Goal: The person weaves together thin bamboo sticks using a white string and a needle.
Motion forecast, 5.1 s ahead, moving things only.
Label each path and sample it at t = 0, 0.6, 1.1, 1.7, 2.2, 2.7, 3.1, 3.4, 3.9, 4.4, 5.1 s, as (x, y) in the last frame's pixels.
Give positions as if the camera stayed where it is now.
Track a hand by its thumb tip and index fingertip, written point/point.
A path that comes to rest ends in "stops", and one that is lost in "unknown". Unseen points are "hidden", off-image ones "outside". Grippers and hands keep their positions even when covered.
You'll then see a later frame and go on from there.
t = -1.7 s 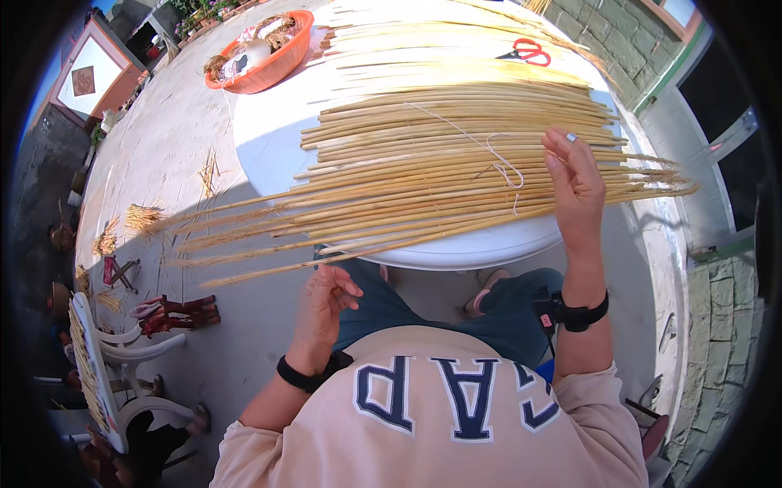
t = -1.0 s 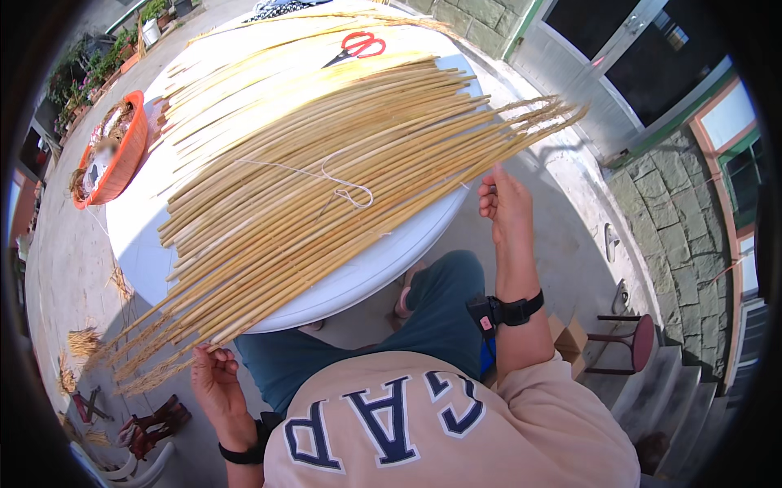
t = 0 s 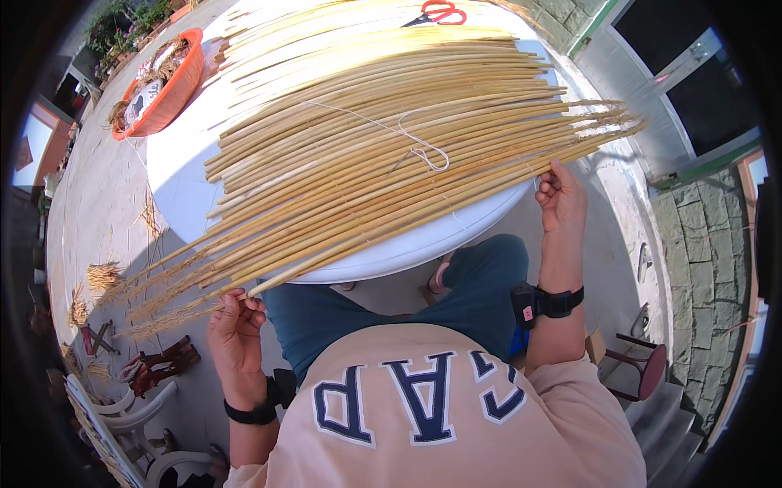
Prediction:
thin bamboo stick with feathery tip: (406, 222) (395, 232) (391, 232) (412, 217) (416, 209) (414, 209) (412, 211) (410, 214) (404, 215) (397, 217) (394, 212)
left hand: (223, 295)/(238, 293) (242, 297)/(250, 292) (247, 287)/(248, 287) (231, 287)/(238, 281) (227, 286)/(231, 281) (230, 286)/(237, 281) (229, 287)/(239, 284) (228, 288)/(236, 282) (224, 293)/(231, 283) (223, 291)/(230, 282) (215, 286)/(227, 281)
right hand: (554, 159)/(549, 166) (561, 158)/(555, 162) (561, 160)/(554, 164) (561, 163)/(551, 167) (578, 159)/(554, 167) (565, 159)/(552, 163) (562, 166)/(549, 165) (554, 170)/(543, 169) (548, 162)/(543, 163) (541, 160)/(543, 162) (538, 154)/(541, 162)

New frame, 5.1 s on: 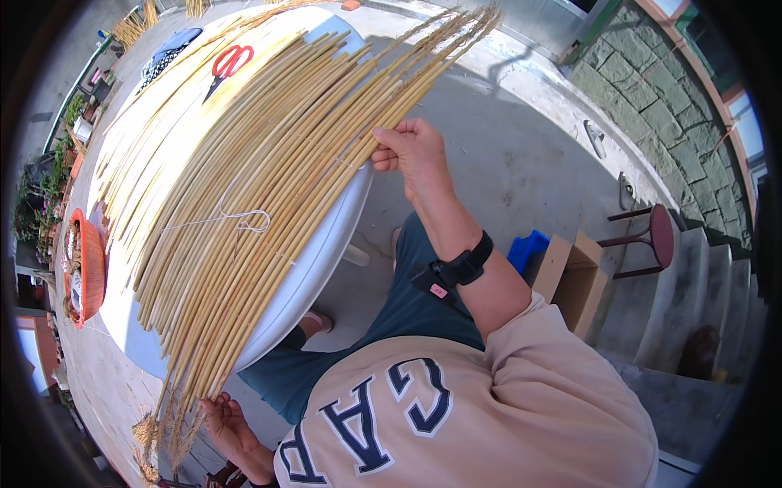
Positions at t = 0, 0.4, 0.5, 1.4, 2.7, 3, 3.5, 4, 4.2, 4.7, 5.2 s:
thin bamboo stick with feathery tip: (274, 276) (272, 276) (272, 275) (260, 273) (263, 271) (266, 269) (281, 272) (286, 268) stops
right hand: (378, 128)/(389, 131) (375, 125)/(389, 130) (373, 123)/(388, 128) (363, 122)/(379, 123) (348, 147)/(356, 145) (362, 133)/(367, 134) (366, 133)/(379, 147) (373, 138)/(381, 152) (374, 138)/(383, 153) (385, 117)/(387, 132) (389, 122)/(393, 133)

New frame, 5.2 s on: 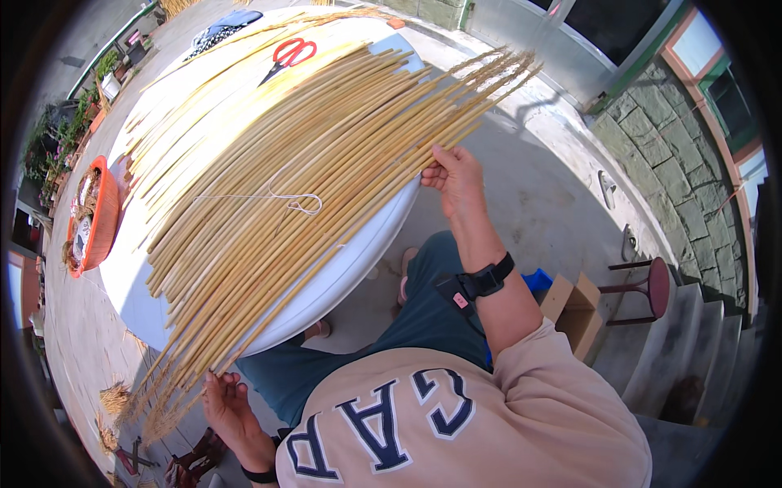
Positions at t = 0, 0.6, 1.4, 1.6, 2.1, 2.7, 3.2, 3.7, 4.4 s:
thin bamboo stick with feathery tip: (318, 260) (322, 256) (323, 257) (322, 257) (326, 257) (334, 260) stops
left hand: (204, 377)/(212, 375) (203, 378)/(213, 371) (203, 371)/(212, 365) (204, 372)/(213, 366) (208, 373)/(215, 366) (208, 373)/(216, 365) (258, 392)/(271, 386) (278, 409)/(281, 397) (216, 406)/(200, 370)
right hand: (436, 144)/(436, 155) (442, 144)/(440, 151) (445, 144)/(441, 156) (435, 157)/(430, 172) (424, 171)/(423, 180) (430, 176)/(429, 182) (410, 198)/(421, 164) (344, 198)/(329, 179) (303, 192)/(295, 183)

